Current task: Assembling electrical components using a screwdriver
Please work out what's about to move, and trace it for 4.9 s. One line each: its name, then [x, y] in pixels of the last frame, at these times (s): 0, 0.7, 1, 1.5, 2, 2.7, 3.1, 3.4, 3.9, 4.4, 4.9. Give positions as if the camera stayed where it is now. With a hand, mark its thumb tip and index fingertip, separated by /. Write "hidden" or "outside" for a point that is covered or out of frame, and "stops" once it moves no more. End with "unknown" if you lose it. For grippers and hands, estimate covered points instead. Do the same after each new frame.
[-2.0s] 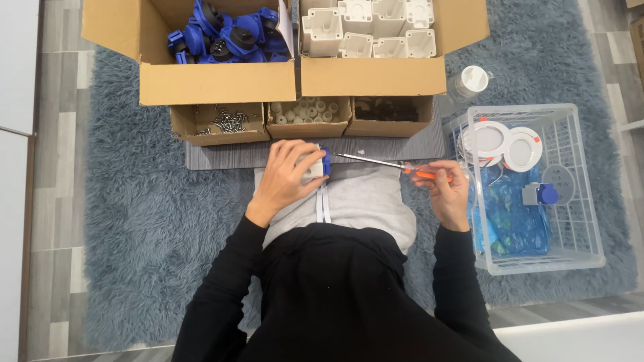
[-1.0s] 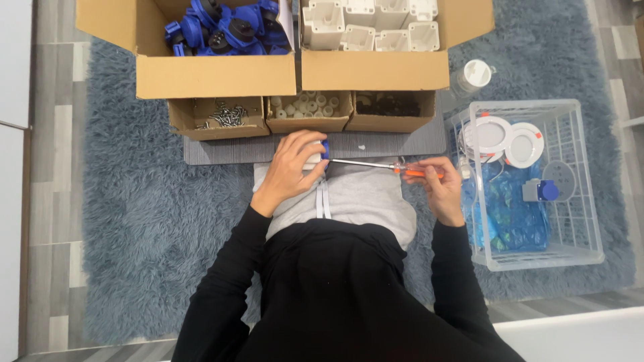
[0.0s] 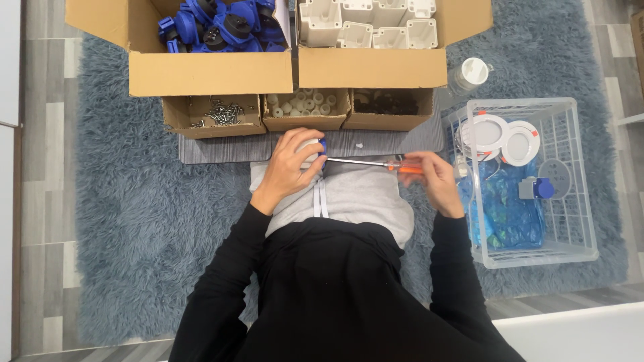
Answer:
right hand: [425, 155]/[406, 155] [421, 157]/[405, 158] [414, 166]/[410, 160] [417, 163]/[415, 155] [413, 166]/[410, 155] [412, 169]/[415, 159] [418, 164]/[414, 158] [424, 160]/[408, 161] [420, 161]/[406, 159] [422, 162]/[409, 159] [419, 174]/[420, 166]

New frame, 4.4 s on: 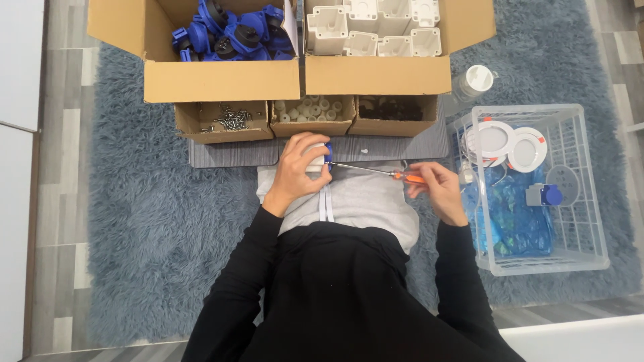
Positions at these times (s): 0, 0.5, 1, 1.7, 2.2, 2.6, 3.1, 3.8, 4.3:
orange-handled screwdriver: [387, 173] [392, 171] [397, 172] [404, 166] [399, 162] [396, 163] [392, 168] stops
left hand: [327, 165]/[329, 154] [332, 164]/[330, 153] [337, 162]/[338, 161] [260, 124]/[261, 123] [334, 167]/[325, 136] [333, 165]/[333, 141] [330, 165]/[330, 160] stops
right hand: [424, 166]/[412, 164] [421, 178]/[423, 171] [430, 179]/[430, 172] [439, 177]/[438, 170] [438, 173]/[432, 162] [443, 167]/[434, 160] [441, 168]/[432, 161] [436, 166]/[427, 160] [417, 177]/[421, 170]

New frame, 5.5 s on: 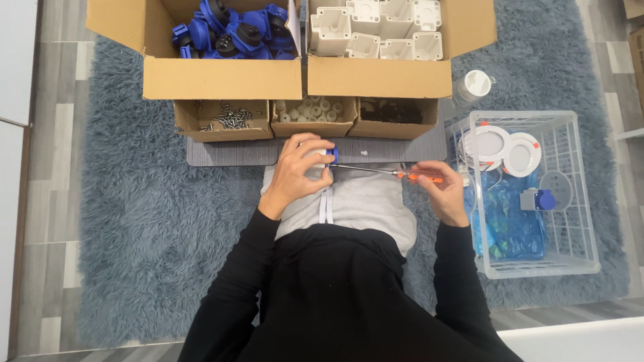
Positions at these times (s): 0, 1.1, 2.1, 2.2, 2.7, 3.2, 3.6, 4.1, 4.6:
orange-handled screwdriver: [388, 172] [402, 168] [407, 163] [405, 163] [399, 169] [391, 173] [391, 171] [388, 170] [385, 172]
left hand: [327, 168]/[332, 162] [306, 145]/[314, 144] [335, 172]/[328, 140] [336, 171]/[329, 138] [331, 170]/[334, 149] [330, 169]/[329, 162] stops
right hand: [417, 176]/[420, 163] [438, 174]/[429, 168] [444, 176]/[440, 162] [445, 174]/[440, 164] [444, 170]/[438, 165] [434, 173]/[427, 168] [431, 166]/[425, 162] [414, 175]/[415, 167] [411, 178]/[415, 166]

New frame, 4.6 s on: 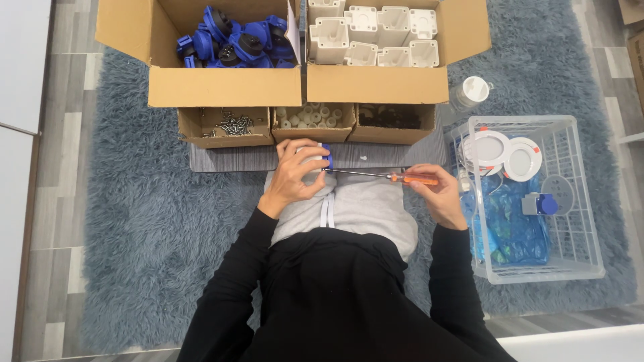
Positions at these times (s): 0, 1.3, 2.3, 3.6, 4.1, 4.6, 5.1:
orange-handled screwdriver: [384, 176] [384, 177] [388, 177] [316, 214] stops
blue and black socket insert: [327, 158] [327, 157] [325, 157] [323, 156] [324, 159] [320, 154] [310, 154]
left hand: [326, 171]/[329, 167] [323, 171]/[328, 166] [330, 166]/[332, 156] [225, 112]/[217, 112] [330, 175]/[337, 153] [312, 172]/[324, 162] [314, 173]/[324, 151]
right hand: [410, 182]/[414, 169] [408, 177]/[402, 169] [418, 183]/[418, 176] [339, 220]/[334, 209] stops

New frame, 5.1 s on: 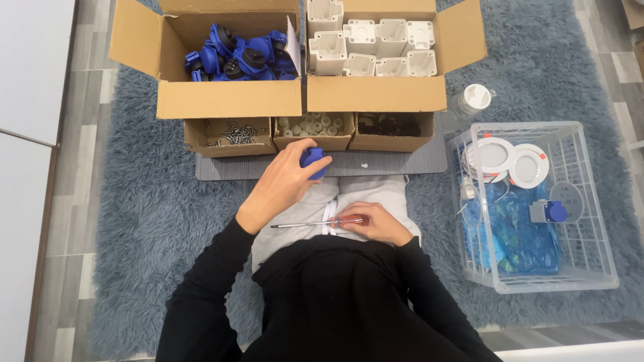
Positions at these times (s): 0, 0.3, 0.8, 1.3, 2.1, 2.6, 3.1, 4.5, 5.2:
orange-handled screwdriver: [322, 223] [327, 221] [335, 221] [335, 221] [335, 221] [335, 221] [329, 223] [349, 215] [356, 213]
blue and black socket insert: [314, 163] [305, 165] [331, 207] [326, 204] [296, 190] [279, 189] [270, 185] [296, 212] [286, 200]
left hand: [316, 181]/[326, 160] [313, 182]/[318, 160] [331, 224]/[338, 206] [333, 220]/[326, 203] [307, 205]/[294, 189] [282, 201]/[268, 180] [244, 183]/[258, 170] [307, 201]/[309, 208] [302, 192]/[296, 198]
right hand: [344, 229]/[338, 218] [352, 226]/[346, 216] [344, 196]/[338, 184] [340, 193]/[335, 190] [381, 166]/[378, 167] [425, 135]/[423, 133] [345, 228]/[344, 220] [367, 220]/[362, 215] [374, 222]/[373, 214]

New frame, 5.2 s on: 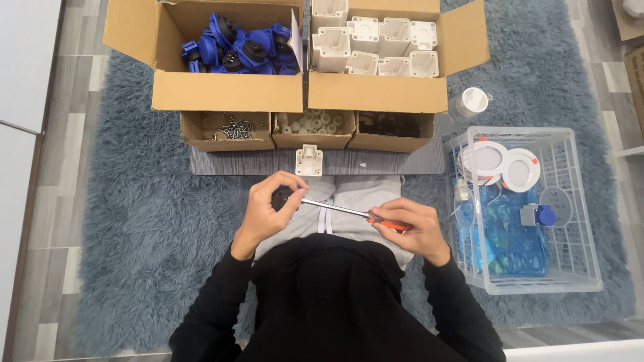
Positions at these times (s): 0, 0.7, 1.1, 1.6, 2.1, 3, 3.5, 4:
orange-handled screwdriver: [359, 213] [355, 212] [346, 214] [341, 219] [343, 214] [340, 214] stops
blue and black socket insert: [285, 198] [286, 196] [282, 194] [278, 192] [280, 192] [276, 191] stops
left hand: [304, 190]/[297, 196] [303, 185]/[303, 196] [299, 181]/[298, 197] [298, 178]/[296, 192] [297, 181]/[295, 195] [293, 177]/[294, 191] [296, 179]/[293, 194] [292, 175]/[290, 187]
right hand: [374, 222]/[373, 213] [368, 223]/[367, 210] [359, 226]/[356, 214] [351, 230]/[346, 221] [356, 225]/[351, 214] [354, 224]/[354, 208] [348, 226]/[347, 211] [352, 230]/[350, 217]

